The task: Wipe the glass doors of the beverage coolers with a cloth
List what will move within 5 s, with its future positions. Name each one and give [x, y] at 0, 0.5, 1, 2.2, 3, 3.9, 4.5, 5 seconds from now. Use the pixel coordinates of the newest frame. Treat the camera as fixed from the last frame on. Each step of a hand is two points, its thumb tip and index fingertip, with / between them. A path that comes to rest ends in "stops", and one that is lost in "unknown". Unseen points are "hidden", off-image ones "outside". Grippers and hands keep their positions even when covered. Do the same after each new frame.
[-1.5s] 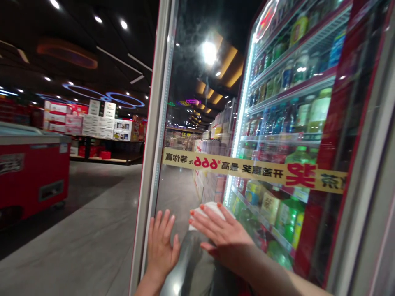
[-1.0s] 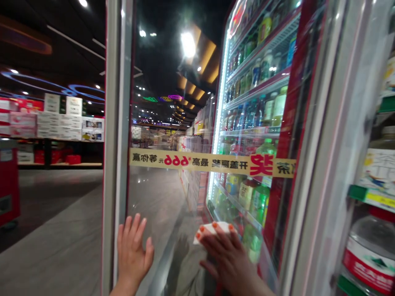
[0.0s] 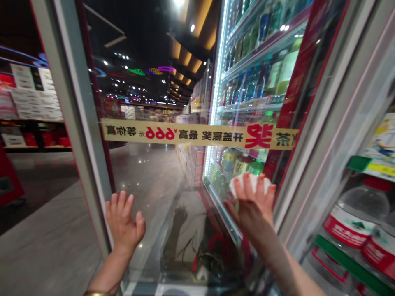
white cloth: [250, 186] [253, 185] hidden [164, 185] [202, 159] [229, 148] [249, 94] [206, 58]
glass cooler door with yellow banner: [199, 125] [198, 125] [197, 124] [206, 124] [201, 120] [197, 120] [205, 106] [214, 100]
left hand: [140, 210]/[131, 198] [140, 210]/[131, 197] [140, 211]/[131, 196] [175, 184]/[169, 160] [204, 166]/[203, 132] [217, 153]/[241, 129] [249, 114]/[273, 79] [218, 82]/[225, 42]

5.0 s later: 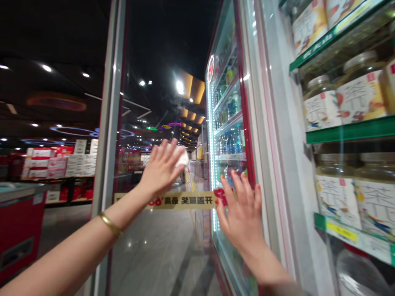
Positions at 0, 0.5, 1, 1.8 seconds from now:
white cloth: [178, 159] [154, 127] [194, 129] [217, 127]
left hand: [187, 168]/[188, 149] [165, 138]/[158, 120] [188, 136]/[187, 117] [207, 134]/[210, 116]
right hand: [216, 195]/[222, 174] [192, 157]/[198, 134] [207, 143]/[210, 121] [222, 134]/[230, 108]

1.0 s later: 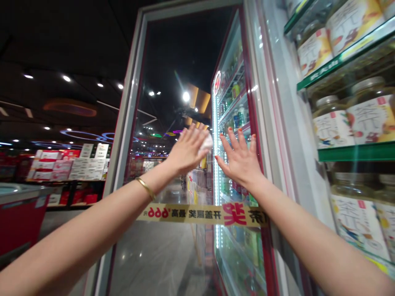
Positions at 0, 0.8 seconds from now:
white cloth: [204, 142] [227, 142]
left hand: [199, 149]/[198, 130] [217, 149]/[221, 131]
right hand: [216, 157]/[221, 136] [233, 150]/[242, 125]

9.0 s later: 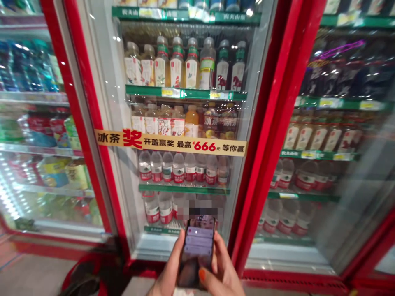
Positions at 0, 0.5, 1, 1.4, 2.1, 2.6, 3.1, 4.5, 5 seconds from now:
white cloth: [183, 292] outside [173, 295] [174, 293] [174, 291] [174, 292] [175, 292] outside outside
smartphone: [197, 251] [188, 255] [192, 254] [189, 247] [190, 246] [190, 246] [190, 247] [204, 260] [196, 254]
left hand: [179, 237]/[203, 234] [178, 235]/[200, 244] unknown
right hand: [203, 268]/[205, 231] [200, 255]/[198, 234] [200, 260]/[200, 232] [194, 269]/[205, 227] [195, 264]/[207, 224] [196, 265]/[207, 224] [198, 262]/[209, 225] [217, 239]/[215, 234] [208, 249]/[211, 229]

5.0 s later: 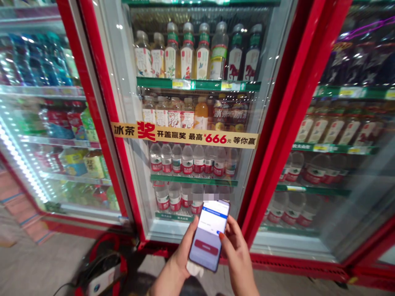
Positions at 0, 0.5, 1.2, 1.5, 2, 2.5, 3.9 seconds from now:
right hand: [221, 231]/[222, 214] [218, 232]/[216, 215] [218, 235]/[216, 215] [218, 235]/[217, 215] [217, 235]/[217, 215] [212, 240]/[217, 213] [216, 235]/[214, 215]

